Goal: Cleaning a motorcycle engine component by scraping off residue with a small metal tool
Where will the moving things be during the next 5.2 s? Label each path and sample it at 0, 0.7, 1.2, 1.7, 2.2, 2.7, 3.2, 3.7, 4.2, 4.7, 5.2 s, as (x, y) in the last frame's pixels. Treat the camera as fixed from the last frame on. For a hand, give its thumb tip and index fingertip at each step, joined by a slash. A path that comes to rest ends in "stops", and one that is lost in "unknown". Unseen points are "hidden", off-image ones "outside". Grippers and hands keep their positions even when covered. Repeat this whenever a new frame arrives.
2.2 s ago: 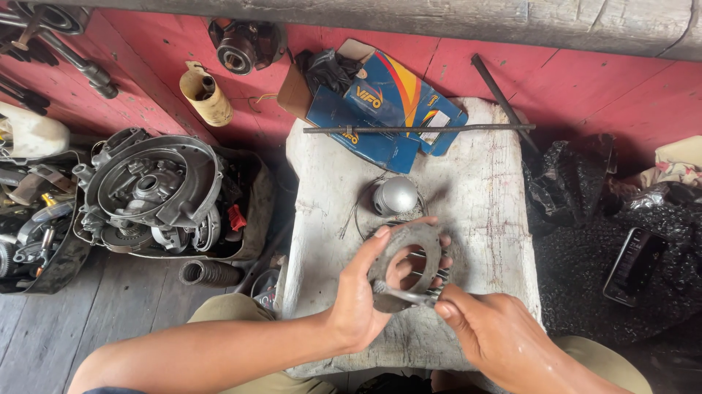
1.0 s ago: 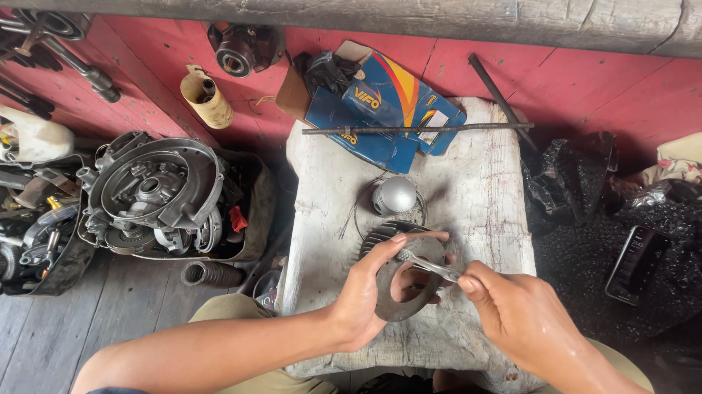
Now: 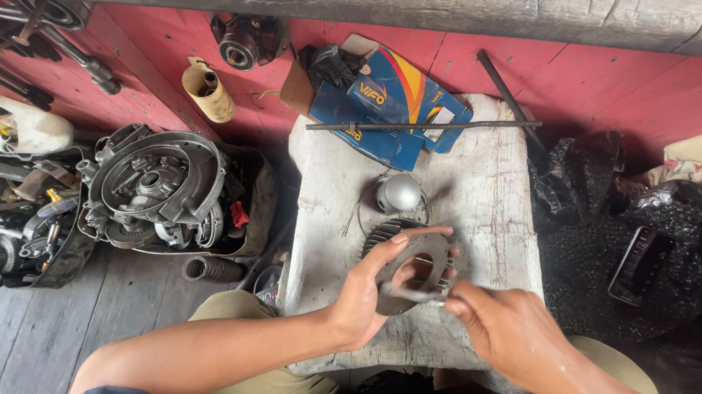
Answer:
flat metal ring plate: (412, 273) (402, 266) (405, 267) (411, 277) (416, 282) (413, 277) (412, 272) (409, 266) (385, 235) (400, 250) (418, 277)
small silver brush-like scraping tool: (417, 295) (408, 309) (407, 309) (447, 260) (439, 274) (442, 266) (407, 314) (422, 289) (456, 251) (467, 243) (420, 298)
left hand: (404, 237)/(449, 233) (386, 227)/(437, 219) (391, 230)/(439, 226) (403, 239)/(449, 232) (410, 244)/(454, 241) (409, 238)/(454, 237) (408, 237)/(449, 234) (402, 230)/(446, 226) (356, 199)/(414, 182) (378, 218)/(437, 201) (413, 245)/(462, 242)
right hand: (452, 308)/(458, 306) (444, 320)/(447, 311) (443, 319)/(440, 305) (479, 284)/(490, 293) (476, 293)/(483, 296) (476, 288)/(487, 296) (444, 321)/(450, 316) (459, 300)/(459, 302) (490, 278)/(493, 296) (498, 268)/(507, 291) (455, 313)/(451, 304)

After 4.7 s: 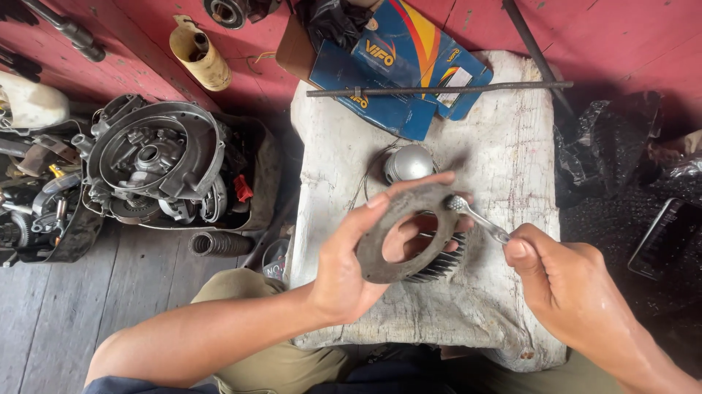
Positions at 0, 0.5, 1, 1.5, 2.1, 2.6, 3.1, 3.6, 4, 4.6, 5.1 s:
flat metal ring plate: (408, 234) (427, 262) (423, 258) (401, 235) (385, 221) (383, 218) (387, 218) stops
small silver brush-like scraping tool: (482, 221) (429, 278) (429, 280) (446, 258) (441, 261) (437, 264) (462, 234) (429, 270) (441, 254) (429, 264) (446, 243)
left hand: (384, 200)/(450, 178) (423, 228)/(477, 223) (427, 227)/(471, 219) (376, 200)/(434, 178) (347, 184)/(414, 160) (344, 182)/(409, 156) (344, 179)/(413, 158) (340, 176)/(411, 153) (347, 182)/(412, 155) (347, 175)/(412, 154) (349, 176)/(410, 156)
right hand: (515, 248)/(524, 271) (466, 294)/(462, 285) (471, 292)/(463, 285) (485, 276)/(492, 286) (479, 273)/(473, 283) (473, 281)/(473, 287) (500, 259)/(512, 272) (467, 287)/(476, 289) (482, 274)/(480, 278) (464, 281)/(467, 287) (480, 262)/(483, 275)

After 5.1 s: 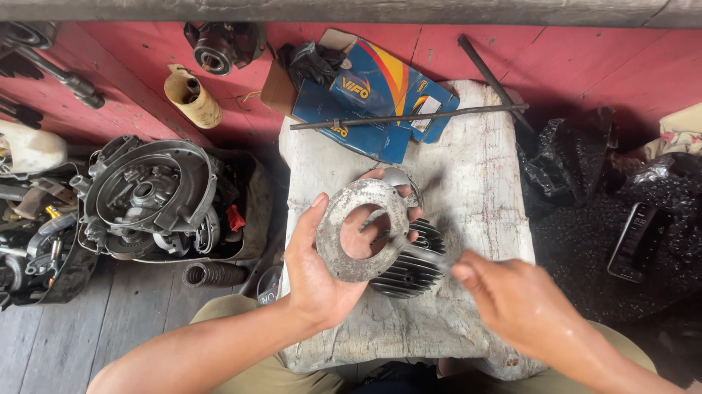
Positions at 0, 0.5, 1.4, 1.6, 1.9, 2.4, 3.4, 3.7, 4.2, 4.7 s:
flat metal ring plate: (363, 231) (363, 234) (358, 230) (356, 227) (357, 225) (357, 224) (346, 211) (358, 222) stops
small silver brush-like scraping tool: (426, 255) (430, 239) (424, 254) (426, 246) (425, 240) (409, 268) (422, 264) (415, 261) (399, 274) (416, 260)
left hand: (324, 197)/(379, 177) (328, 199)/(378, 180) (317, 195)/(370, 176) (315, 192)/(369, 173) (317, 188)/(371, 171) (318, 188)/(372, 171) (302, 178)/(359, 157) (321, 186)/(373, 169) stops
right hand: (456, 270)/(463, 284) (465, 260)/(485, 276) (451, 262)/(448, 274) (458, 261)/(474, 280) (461, 257)/(476, 274) (440, 277)/(447, 302) (456, 275)/(476, 291) (445, 270)/(451, 294) (433, 286)/(451, 307) (446, 277)/(443, 288)

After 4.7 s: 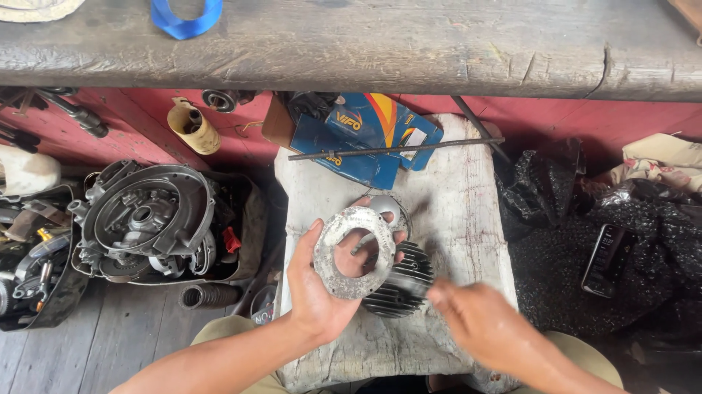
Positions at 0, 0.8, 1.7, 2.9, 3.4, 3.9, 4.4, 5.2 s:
flat metal ring plate: (354, 253) (364, 263) (351, 256) (350, 258) (349, 259) (345, 256) (350, 261) (347, 265)
small silver brush-like scraping tool: (406, 282) (413, 273) (404, 287) (408, 281) (414, 278) (408, 287) (416, 278) (421, 271)
left hand: (320, 222)/(368, 203) (330, 229)/(378, 215) (312, 226)/(362, 204) (311, 229)/(362, 207) (308, 230)/(361, 206) (302, 228)/(356, 203) (309, 231)/(360, 209) (306, 236)/(359, 211)
right hand: (433, 298)/(430, 308) (437, 280)/(439, 306) (440, 306)/(433, 315) (442, 297)/(440, 314) (447, 291)/(439, 303) (439, 298)/(442, 314) (444, 291)/(450, 303) (452, 290)/(467, 305)

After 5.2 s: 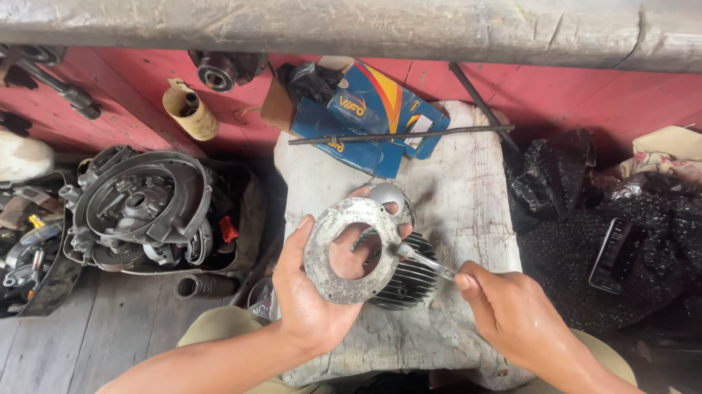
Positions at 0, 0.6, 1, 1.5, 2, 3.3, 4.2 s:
small silver brush-like scraping tool: (428, 262) (421, 277) (408, 290) (402, 306) (400, 310) (399, 312) (425, 275)
right hand: (461, 282)/(476, 297) (450, 294)/(451, 303) (444, 306)/(447, 321) (437, 318)/(449, 330) (432, 325)/(443, 333) (433, 325)/(443, 332) (460, 291)/(459, 309)

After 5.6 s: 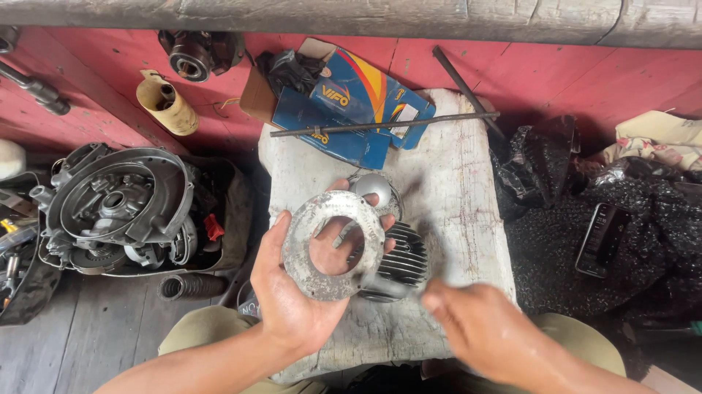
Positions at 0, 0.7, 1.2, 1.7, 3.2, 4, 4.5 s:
small silver brush-like scraping tool: (395, 288) (415, 257) (421, 256) (412, 272) (390, 300) (412, 277) (422, 250)
left hand: (284, 216)/(343, 187) (288, 219)/(349, 192) (294, 218)/(357, 193) (296, 221)/(358, 195) (288, 220)/(347, 191) (291, 219)/(353, 194) (293, 216)/(353, 193)
right hand: (424, 300)/(432, 321) (449, 276)/(464, 295) (452, 275)/(459, 293) (442, 285)/(451, 304) (423, 314)/(435, 322) (443, 296)/(454, 305) (457, 271)/(476, 291)

